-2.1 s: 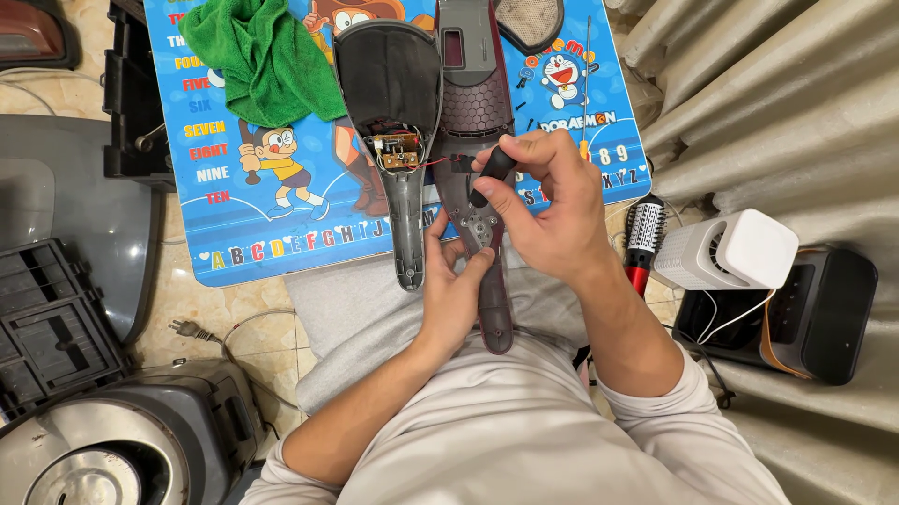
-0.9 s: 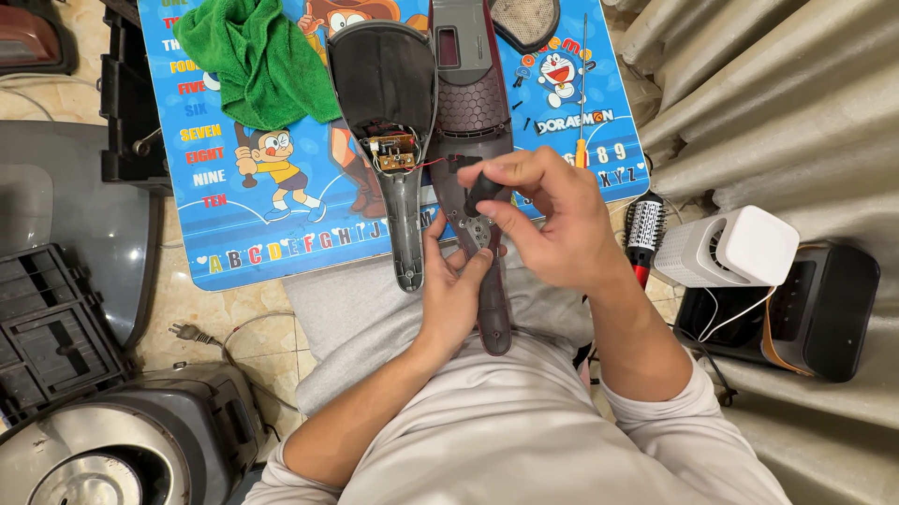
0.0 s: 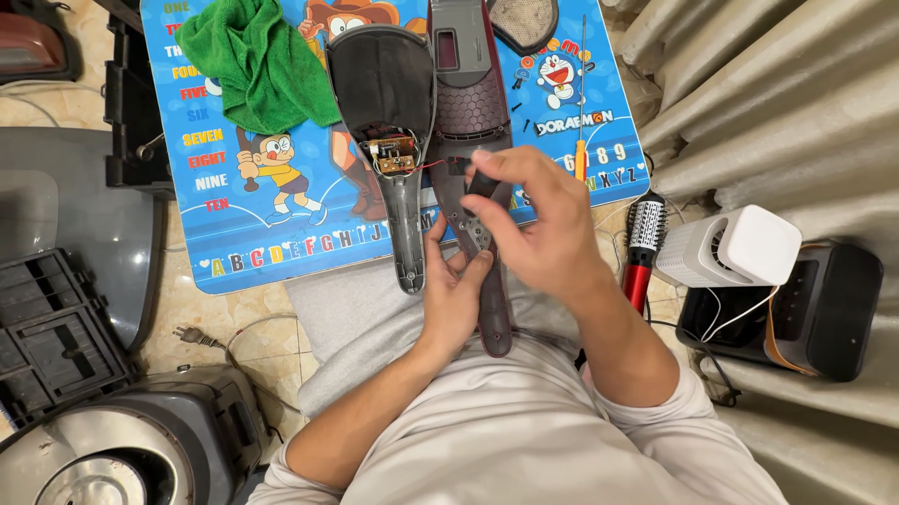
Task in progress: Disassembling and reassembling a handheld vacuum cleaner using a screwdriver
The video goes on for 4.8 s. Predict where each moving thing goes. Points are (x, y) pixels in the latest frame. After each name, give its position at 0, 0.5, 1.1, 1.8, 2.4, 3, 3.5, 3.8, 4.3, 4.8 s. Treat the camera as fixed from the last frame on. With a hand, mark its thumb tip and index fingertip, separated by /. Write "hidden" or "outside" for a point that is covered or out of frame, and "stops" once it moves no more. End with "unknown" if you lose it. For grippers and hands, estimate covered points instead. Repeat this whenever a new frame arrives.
black-handled screwdriver: (482, 185) (485, 191) (479, 194) (489, 211) (514, 180) (572, 188) (523, 238) (504, 242) (516, 257) (498, 233)
silver vacuum motor housing: (389, 137) (389, 137) (389, 137) (389, 137) (389, 137) (389, 137) (394, 138) (388, 136) (385, 136) (360, 115)
maroon vacuum cover: (469, 140) (470, 142) (470, 142) (469, 141) (470, 143) (474, 144) (474, 146) (470, 146) (469, 129) (500, 94)
left hand: (485, 255)/(448, 217) (484, 255)/(447, 217) (486, 254)/(449, 215) (480, 258)/(447, 217) (484, 253)/(449, 215) (459, 316)/(480, 307) (359, 193)/(424, 194) (362, 185)/(429, 175) (390, 194)/(431, 238) (402, 204)/(409, 177)
right hand: (469, 196)/(473, 161) (470, 200)/(490, 174) (479, 210)/(472, 174) (449, 200)/(464, 181) (515, 177)/(564, 145) (533, 181)/(544, 186) (485, 252)/(493, 214) (472, 266)/(482, 201) (464, 243)/(485, 149) (450, 249)/(503, 152)

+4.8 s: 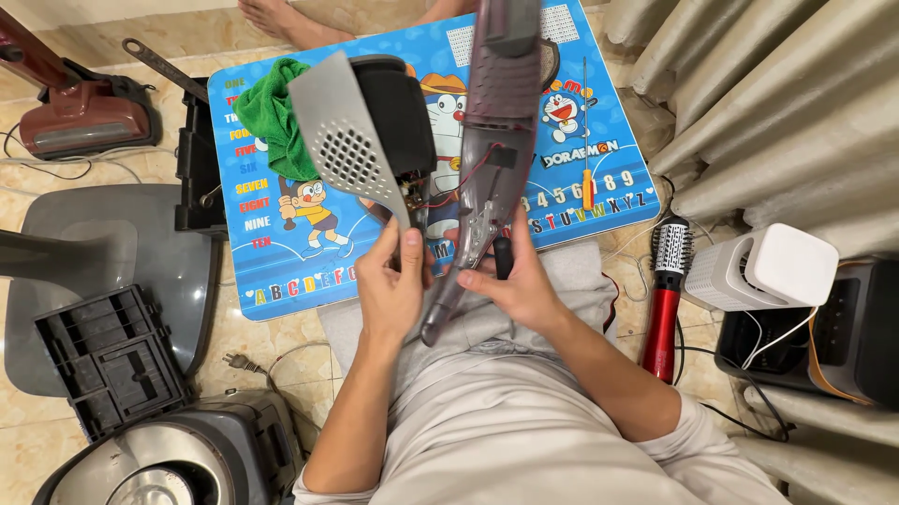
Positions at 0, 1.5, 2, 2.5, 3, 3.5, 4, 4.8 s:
silver vacuum motor housing: (371, 161) (449, 197) (430, 199) (444, 199) (453, 197) (457, 216) (455, 217) (430, 185)
maroon vacuum cover: (499, 133) (561, 112) (540, 113) (526, 95) (552, 100) (569, 123) (565, 122) (524, 79)
left hand: (412, 234)/(419, 210) (455, 280)/(434, 269) (449, 286)/(431, 272) (452, 283)/(437, 265) (456, 281)/(444, 254) (452, 289)/(446, 270) (474, 290)/(458, 282) (452, 288)/(431, 270)
right hand: (458, 274)/(505, 184) (457, 279)/(466, 240) (465, 278)/(489, 251) (459, 279)/(479, 253) (463, 276)/(473, 248) (462, 283)/(465, 258) (484, 282)/(485, 245) (460, 272)/(471, 238)

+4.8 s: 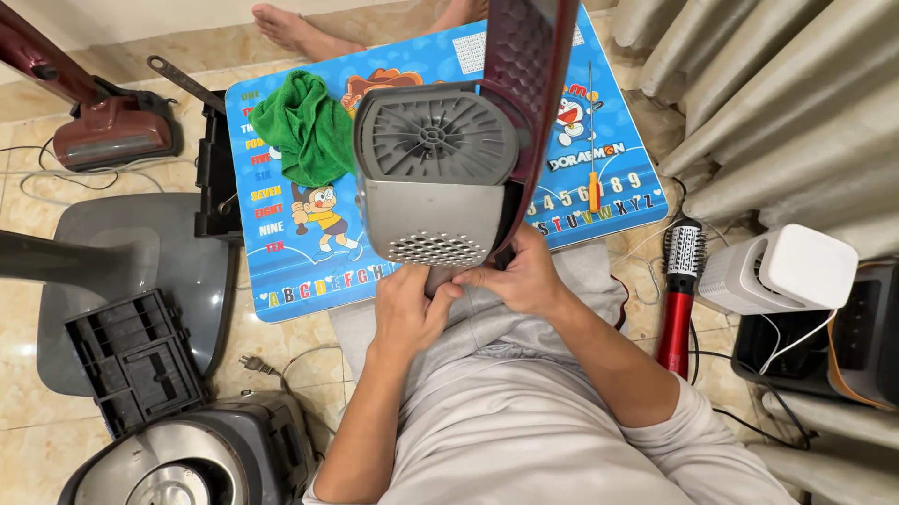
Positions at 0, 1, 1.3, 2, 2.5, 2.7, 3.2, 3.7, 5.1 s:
silver vacuum motor housing: (435, 189) (331, 190) (426, 186) (523, 175) (526, 166) (521, 167) (516, 183) (431, 212) (344, 221)
maroon vacuum cover: (527, 84) (396, 111) (517, 81) (643, 86) (651, 100) (645, 101) (658, 126) (564, 151) (432, 112)
black-rimmed mesh filter: (513, 63) (513, 63) (513, 63) (513, 63) (513, 63) (513, 63) (513, 63) (513, 63) (542, 61)
left hand: (459, 290)/(438, 272) (418, 266)/(392, 278) (429, 264)/(401, 289) (425, 269)/(368, 232) (398, 257)/(343, 225) (398, 252)/(339, 214) (419, 244)/(388, 213) (465, 280)/(356, 179) (399, 262)/(267, 221)
right hand: (466, 274)/(477, 241) (467, 191)/(446, 170) (452, 171)/(437, 146) (651, 130)/(602, 87) (651, 117)/(606, 94) (641, 107)/(586, 94) (677, 154)/(633, 96) (540, 204)/(507, 154) (507, 59)/(521, 5)

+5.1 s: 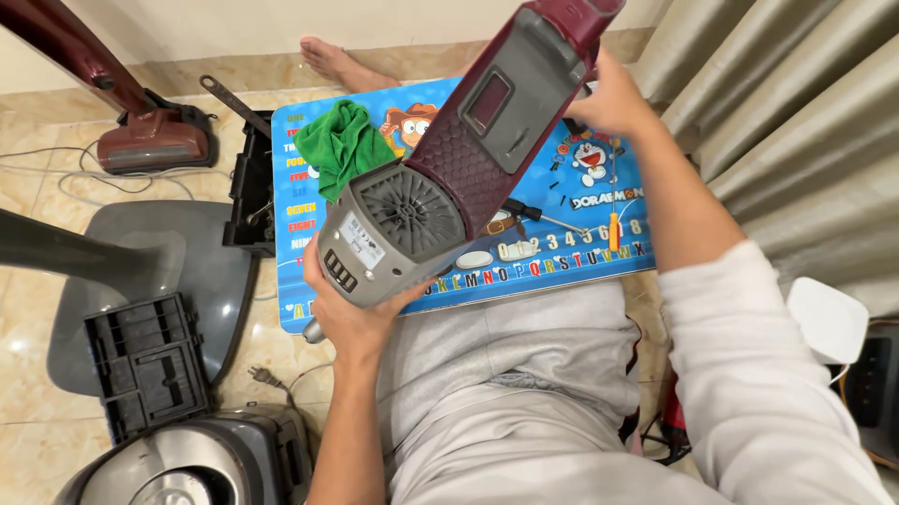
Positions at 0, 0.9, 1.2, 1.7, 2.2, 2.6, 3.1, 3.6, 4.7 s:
silver vacuum motor housing: (382, 241) (413, 246) (415, 254) (415, 262) (410, 257) (424, 247) (462, 250) (468, 245) (510, 216)
maroon vacuum cover: (475, 147) (563, 81) (566, 96) (582, 97) (551, 96) (510, 136) (550, 150) (556, 144) (516, 118)
black-rimmed mesh filter: (577, 109) (482, 199) (472, 215) (470, 220) (463, 219) (453, 195) (495, 198) (502, 193) hidden
left hand: (429, 285)/(310, 235) (457, 289)/(355, 236) (458, 288)/(354, 241) (459, 293)/(353, 246) (462, 291)/(352, 242) (473, 282)/(352, 232) (511, 303)/(391, 233) (518, 295)/(401, 227) (505, 298)/(499, 294)
right hand: (543, 105)/(559, 59) (508, 248)/(424, 171) (503, 262)/(413, 195) (500, 270)/(418, 201) (483, 278)/(413, 191) (558, 189)/(570, 135) (582, 209)/(500, 182) (599, 191)/(523, 160) (588, 167)/(514, 150)

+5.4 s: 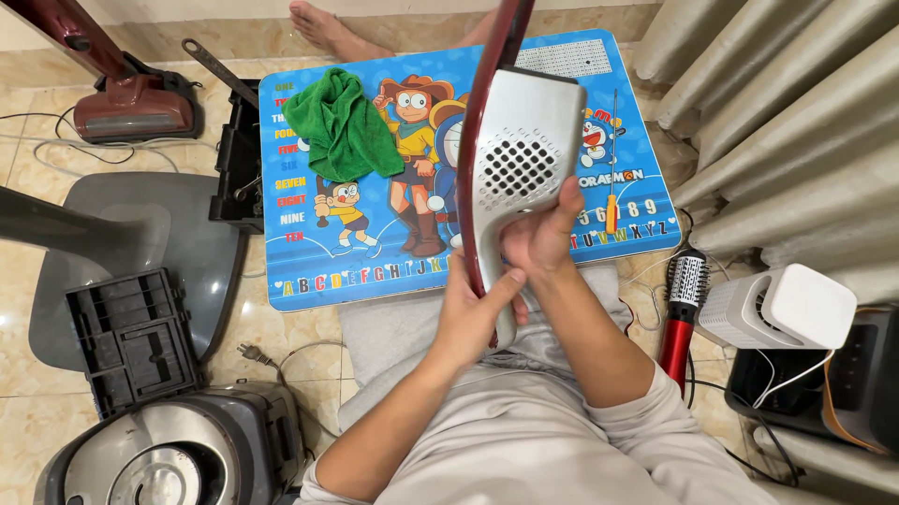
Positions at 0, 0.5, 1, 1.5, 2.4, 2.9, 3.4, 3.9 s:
silver vacuum motor housing: (520, 168) (526, 169) (515, 174) (520, 180) (441, 235) (423, 222) (373, 206) (407, 184)
maroon vacuum cover: (475, 119) (477, 121) (460, 136) (463, 134) (401, 98) (377, 90) (332, 77) (375, 93)
black-rimmed mesh filter: (541, 76) (549, 71) (532, 72) (541, 75) (425, 163) hidden hidden hidden
left hand: (520, 278)/(494, 253) (531, 281)/(508, 263) (513, 275)/(504, 297) (518, 270)/(514, 274) (431, 246)/(415, 198) (344, 228)/(390, 182) (290, 225)/(338, 167) (390, 164)/(381, 159)
right hand: (578, 180)/(527, 150) (589, 181)/(537, 145) (581, 188)/(526, 152) (577, 198)/(524, 153) (447, 251)/(471, 137) (444, 265)/(478, 153) (429, 349)/(456, 323) (441, 288)/(443, 288)

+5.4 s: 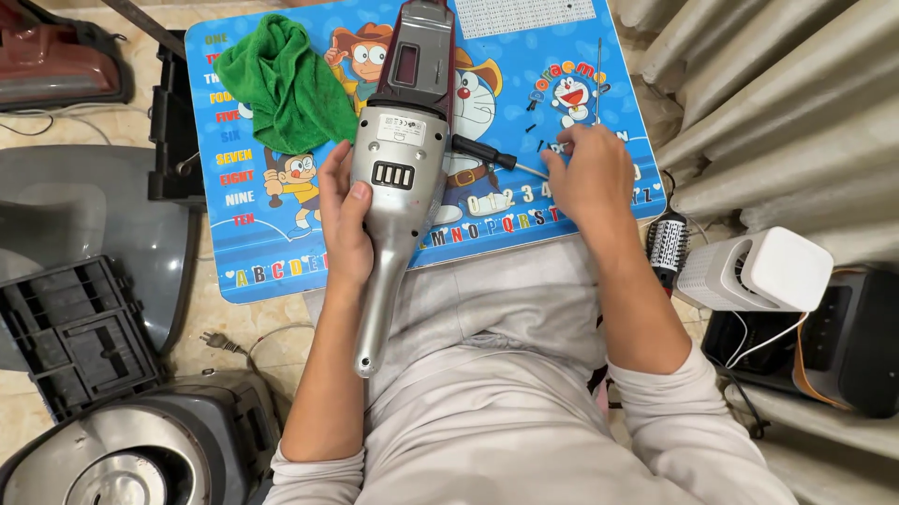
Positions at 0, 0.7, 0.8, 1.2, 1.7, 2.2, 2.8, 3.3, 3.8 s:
maroon vacuum cover: (416, 81) (416, 79) (414, 81) (400, 82) (396, 82) (397, 84) (407, 78) (414, 79) (414, 78)
small black screw: (553, 147) (491, 164) (470, 182) (420, 237) (406, 241) hidden hidden hidden hidden
small black screw: (541, 146) (541, 146) (541, 146) (541, 146) (541, 146) (541, 146) (535, 144) (538, 134) (436, 130)
right hand: (552, 154)/(561, 144) (508, 165)/(495, 161) (490, 183)/(476, 180) (432, 229)/(430, 227) (418, 231)/(423, 236) (491, 189)/(482, 188) (538, 145)/(538, 139) (546, 138)/(541, 137) (447, 123)/(433, 125)

